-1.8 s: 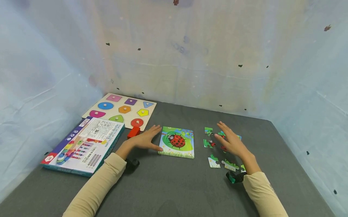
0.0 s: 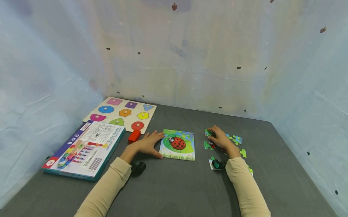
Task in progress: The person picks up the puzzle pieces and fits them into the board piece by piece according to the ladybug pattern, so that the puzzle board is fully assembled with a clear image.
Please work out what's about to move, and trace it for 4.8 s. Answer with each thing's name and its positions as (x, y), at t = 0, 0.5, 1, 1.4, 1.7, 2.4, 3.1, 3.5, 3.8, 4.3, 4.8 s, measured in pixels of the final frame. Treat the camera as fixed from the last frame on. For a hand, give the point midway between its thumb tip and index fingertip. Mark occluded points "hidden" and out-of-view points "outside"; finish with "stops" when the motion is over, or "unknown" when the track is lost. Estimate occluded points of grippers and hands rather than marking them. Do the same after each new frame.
green corner puzzle piece: (209, 133) (198, 127) (181, 129) (168, 133) stops
left hand: (162, 147) (162, 147) (162, 148) (162, 148) (162, 148) (162, 147) (165, 148) (165, 147) (165, 147) (169, 146) (169, 146)
right hand: (206, 134) (195, 129) (177, 132) (170, 136) (167, 136) (166, 138) (165, 138) (166, 137) (166, 137) (168, 137) (193, 132)

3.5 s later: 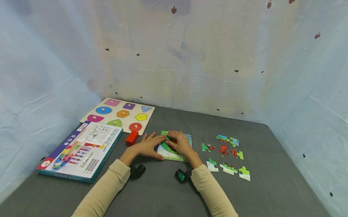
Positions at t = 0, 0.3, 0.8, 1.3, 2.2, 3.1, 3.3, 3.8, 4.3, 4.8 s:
blue, green and red edge puzzle piece: (222, 138) (222, 138) (222, 138) (222, 138) (221, 138) (220, 137) (217, 135) (204, 128) (181, 129) (175, 136)
right hand: (164, 139) (164, 139) (166, 139) (191, 134) (222, 139) (222, 139) (219, 137) (205, 131) (182, 131) (175, 139)

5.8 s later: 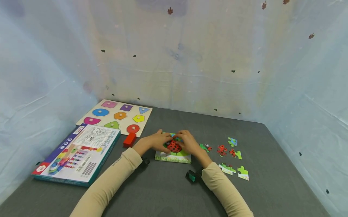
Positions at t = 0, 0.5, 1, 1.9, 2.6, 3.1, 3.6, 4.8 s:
blue and green corner puzzle piece: (232, 142) (232, 142) (232, 142) (233, 142) (231, 143) (222, 140) (200, 137) (186, 140)
right hand: (172, 141) (175, 142) (198, 136) (231, 142) (231, 143) (221, 140) (199, 137) (182, 141)

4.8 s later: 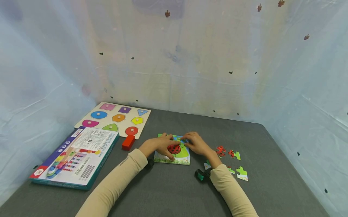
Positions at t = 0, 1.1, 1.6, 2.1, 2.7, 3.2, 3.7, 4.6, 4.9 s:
left hand: (176, 152) (175, 152) (175, 152) (172, 152) (165, 150) (160, 150) stops
right hand: (180, 143) (180, 143) (177, 147) (176, 148) (177, 148) (177, 148) (180, 148) (205, 150) (203, 150)

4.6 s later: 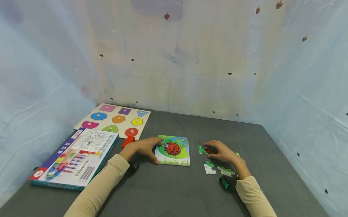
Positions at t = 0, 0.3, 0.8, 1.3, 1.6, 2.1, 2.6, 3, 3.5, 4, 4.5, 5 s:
green puzzle piece with ladybug head: (204, 149) (204, 150) (203, 148) (191, 142) (180, 143) (167, 148) (163, 149) stops
right hand: (204, 151) (203, 151) (202, 150) (190, 144) (179, 145) (167, 149) (163, 150) (162, 151) (162, 151) (162, 150) (166, 152) (166, 151)

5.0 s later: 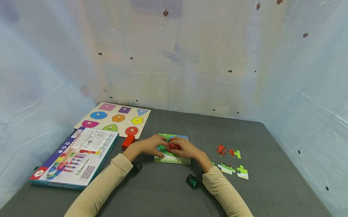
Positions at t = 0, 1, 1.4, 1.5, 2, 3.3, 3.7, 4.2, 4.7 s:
red black-spotted puzzle piece: (221, 150) (221, 150) (221, 150) (221, 150) (221, 150) (209, 142) (191, 140) (174, 146) (173, 147)
right hand: (166, 149) (180, 143) (205, 141) (210, 142) (219, 150) (205, 143) (187, 141) (171, 147) (169, 150)

